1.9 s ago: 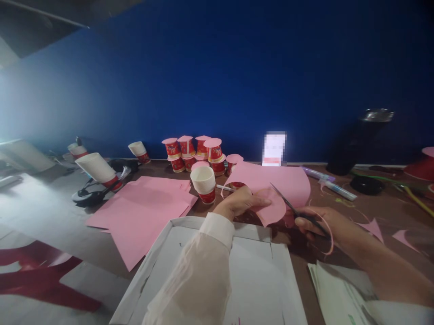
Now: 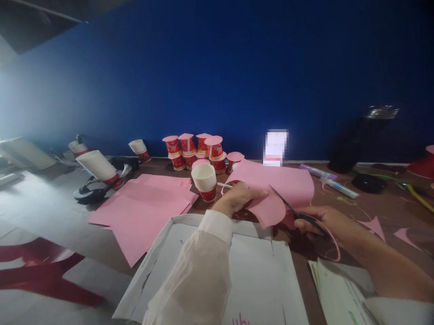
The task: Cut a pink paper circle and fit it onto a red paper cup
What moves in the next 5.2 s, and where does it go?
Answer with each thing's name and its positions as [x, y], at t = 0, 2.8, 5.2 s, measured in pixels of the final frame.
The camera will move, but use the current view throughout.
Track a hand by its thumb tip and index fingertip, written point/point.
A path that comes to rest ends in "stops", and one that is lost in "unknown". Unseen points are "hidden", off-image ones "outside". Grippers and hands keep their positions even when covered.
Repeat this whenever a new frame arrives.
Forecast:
pink paper circle: hidden [274, 179] [266, 192]
pink paper sheet with cut edge: hidden [310, 175] [301, 185]

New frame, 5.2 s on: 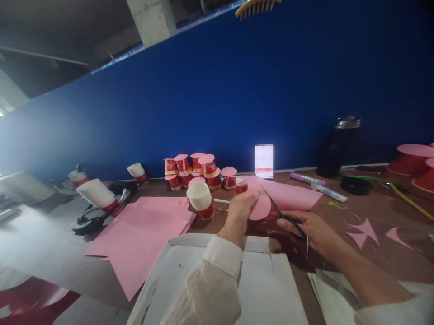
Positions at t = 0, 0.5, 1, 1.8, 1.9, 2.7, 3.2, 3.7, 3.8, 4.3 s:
pink paper sheet with cut edge: [288, 195] [289, 196] [289, 197] [285, 200] [289, 201] [301, 195] [295, 192] [297, 199] stops
left hand: [259, 191]/[258, 192] [259, 192]/[258, 193] [258, 193]/[258, 193] [262, 198]/[262, 199] [264, 199]/[264, 200] stops

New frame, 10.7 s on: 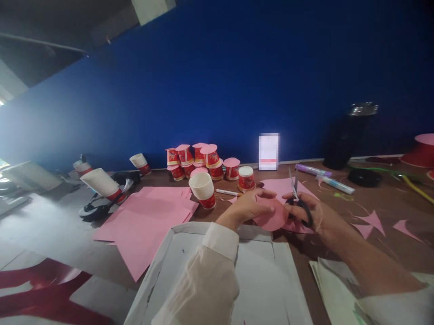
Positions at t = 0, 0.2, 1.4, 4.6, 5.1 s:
black-handled scissors: [298, 200] [295, 201] [298, 197] [288, 203] [288, 203]
pink paper circle: [271, 214] [270, 214] [263, 180] stops
left hand: [276, 212]/[277, 196] [276, 211]/[277, 197] [275, 183]/[267, 194] [277, 186]/[272, 186] [277, 186]/[272, 186]
right hand: [281, 206]/[283, 197] [280, 204]/[281, 197] [287, 193]/[282, 193] [276, 214]/[273, 202] [277, 216]/[272, 202]

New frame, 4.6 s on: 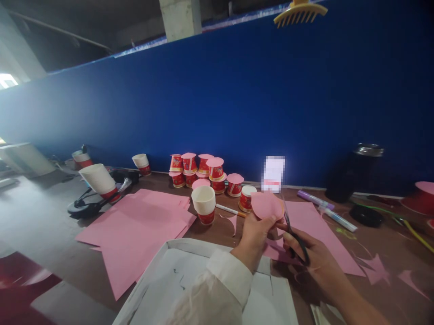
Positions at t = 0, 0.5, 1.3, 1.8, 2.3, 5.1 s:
left hand: [282, 214]/[276, 212] [282, 214]/[276, 212] [280, 213]/[274, 210] [276, 209]/[272, 209] stops
right hand: [280, 245]/[275, 229] [280, 247]/[274, 229] [297, 266]/[273, 236] [295, 264]/[274, 234] [291, 262]/[275, 234] [280, 248]/[276, 236]

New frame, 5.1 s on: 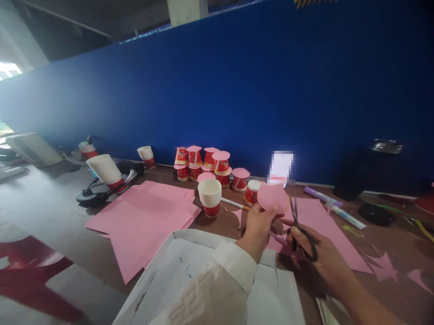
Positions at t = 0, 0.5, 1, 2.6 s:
right hand: [287, 242]/[282, 231] [286, 228]/[279, 228] [287, 226]/[280, 223] [291, 226]/[288, 223]

